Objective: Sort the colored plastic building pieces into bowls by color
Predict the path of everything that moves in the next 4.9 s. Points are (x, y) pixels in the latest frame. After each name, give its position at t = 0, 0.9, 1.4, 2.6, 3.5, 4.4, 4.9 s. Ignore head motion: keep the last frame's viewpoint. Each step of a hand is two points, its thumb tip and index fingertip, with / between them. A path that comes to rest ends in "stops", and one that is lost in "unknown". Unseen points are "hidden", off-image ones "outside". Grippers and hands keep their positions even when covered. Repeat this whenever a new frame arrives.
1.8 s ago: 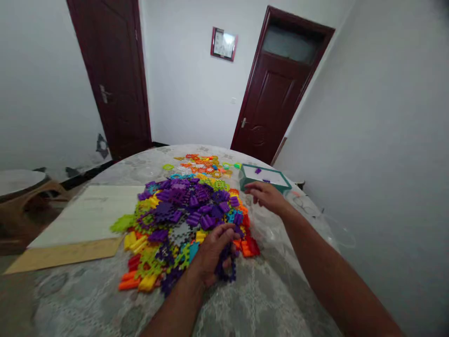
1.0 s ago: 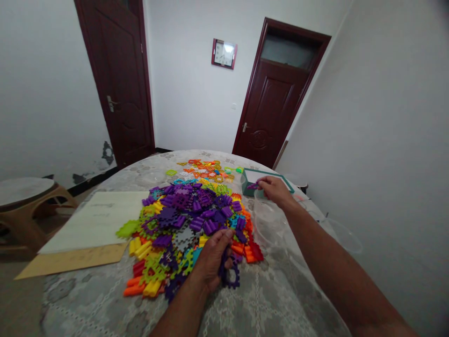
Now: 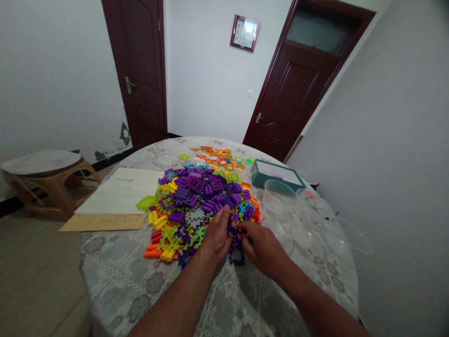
light blue square piece: (207, 234) (207, 234) (207, 234) (207, 234) (207, 234) (220, 247) (227, 254)
purple flat piece: (235, 227) (272, 174) hidden hidden hidden hidden hidden
left hand: (229, 205)/(233, 216) (235, 217)/(234, 208) (244, 216)/(241, 217) (189, 271)/(167, 232) (203, 257)/(205, 227) (211, 245)/(216, 227) (223, 267)/(218, 232)
right hand: (244, 238)/(235, 231) (260, 188)/(257, 188) (254, 214)/(253, 214) (240, 238)/(234, 234) (234, 241)/(228, 238) (225, 247)/(224, 233) (229, 243)/(225, 235)

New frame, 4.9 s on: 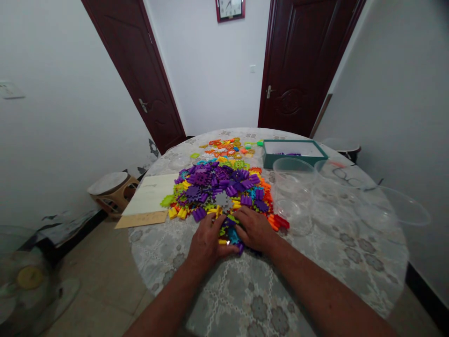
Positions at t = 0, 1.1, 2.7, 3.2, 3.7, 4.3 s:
light blue square piece: (234, 236) (236, 209) (252, 195) (305, 171) (385, 200) (358, 207)
left hand: (235, 247)/(226, 217) (226, 211)/(224, 204) (239, 196)/(236, 194) (243, 199)/(238, 202) stops
right hand: (236, 226)/(232, 219) (241, 212)/(237, 201) (254, 193)/(254, 194) (314, 179)/(317, 170) (395, 196)/(396, 190) (365, 202)/(358, 199)

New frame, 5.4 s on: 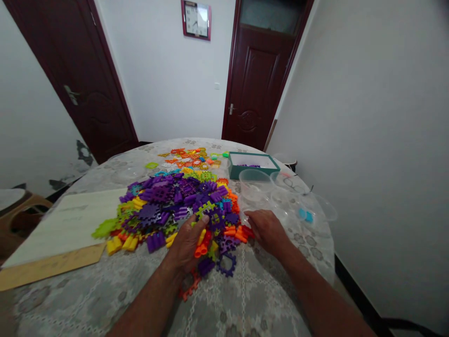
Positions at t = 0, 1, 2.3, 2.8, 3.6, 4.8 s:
small lime green piece: hidden (207, 210) (214, 216) (284, 173) (278, 192) (278, 192)
lime green square piece: (203, 212) (203, 215) (205, 213) (212, 215) (212, 221) (290, 178)
left hand: (212, 217)/(211, 217) (209, 215)/(211, 214) (210, 216)/(211, 220) (214, 218)/(214, 219) (218, 223)/(222, 221) (216, 220)/(218, 229)
right hand: (251, 222)/(244, 217) (223, 216)/(223, 218) (221, 221)/(215, 218) (288, 178)/(287, 177) (222, 224)/(218, 217) (295, 179)/(291, 177)

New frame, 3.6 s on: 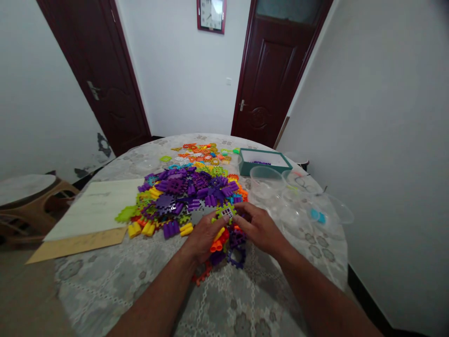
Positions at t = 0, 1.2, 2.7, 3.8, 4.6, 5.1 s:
red tube piece: hidden hidden hidden (224, 229) (262, 203) (265, 213)
orange tube piece: (217, 244) (217, 243) (215, 240) (214, 242) (213, 241) (218, 235)
yellow tube piece: (219, 234) (219, 232) (216, 229) (213, 230) (215, 226) (218, 222)
lime green square piece: (225, 213) (303, 177) hidden hidden hidden hidden
small purple toothed piece: hidden (230, 218) (253, 200) hidden hidden hidden
left hand: (231, 215)/(234, 214) (229, 213)/(230, 222) (225, 210)/(229, 216) (220, 207)/(232, 218) (219, 204)/(228, 215) (217, 203)/(227, 214)
right hand: (235, 217)/(231, 211) (309, 178)/(305, 175) (258, 196)/(257, 193) (229, 226)/(225, 228) (266, 202)/(266, 204) unknown

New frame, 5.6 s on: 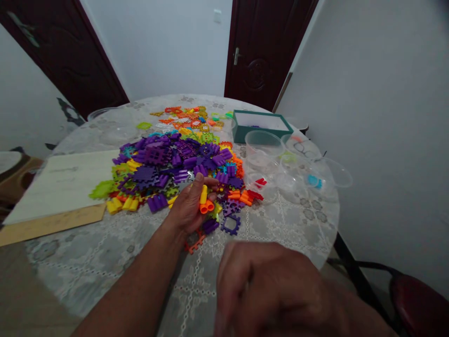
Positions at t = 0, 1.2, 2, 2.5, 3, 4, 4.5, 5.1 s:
orange tube piece: (206, 207) (283, 160) (282, 178) stops
yellow tube piece: (203, 195) (208, 190) (223, 197) (263, 148) (271, 151) (271, 151) (271, 151) hidden
lime green triangle piece: hidden (201, 187) (211, 191) (212, 192) (220, 192) (300, 154) stops
left hand: (202, 171)/(217, 183) (213, 206)/(220, 177) (229, 200)/(231, 185) (211, 182)/(226, 184) (221, 186)/(229, 189) (209, 186)/(218, 180) (195, 221)/(172, 197) (229, 234)/(201, 197)
right hand: (231, 302)/(222, 298) (287, 164)/(285, 158) (229, 204)/(221, 195) (265, 155)/(267, 153) (234, 180)/(225, 172) (315, 151)/(308, 143) (285, 159)/(275, 154) (274, 163)/(264, 161)

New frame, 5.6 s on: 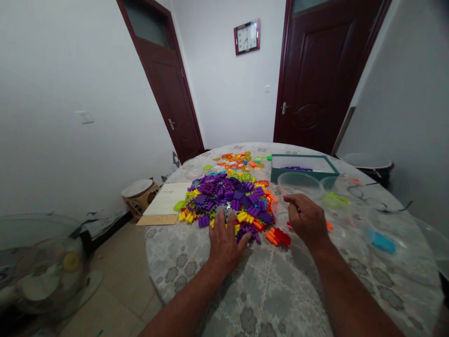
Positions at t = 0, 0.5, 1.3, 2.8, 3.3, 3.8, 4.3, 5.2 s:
left hand: (246, 236)/(234, 214) (242, 229)/(233, 206) (233, 215)/(229, 201) (228, 217)/(225, 193) (233, 215)/(228, 194) (231, 215)/(231, 198) (231, 211)/(232, 200) (225, 209)/(230, 198)

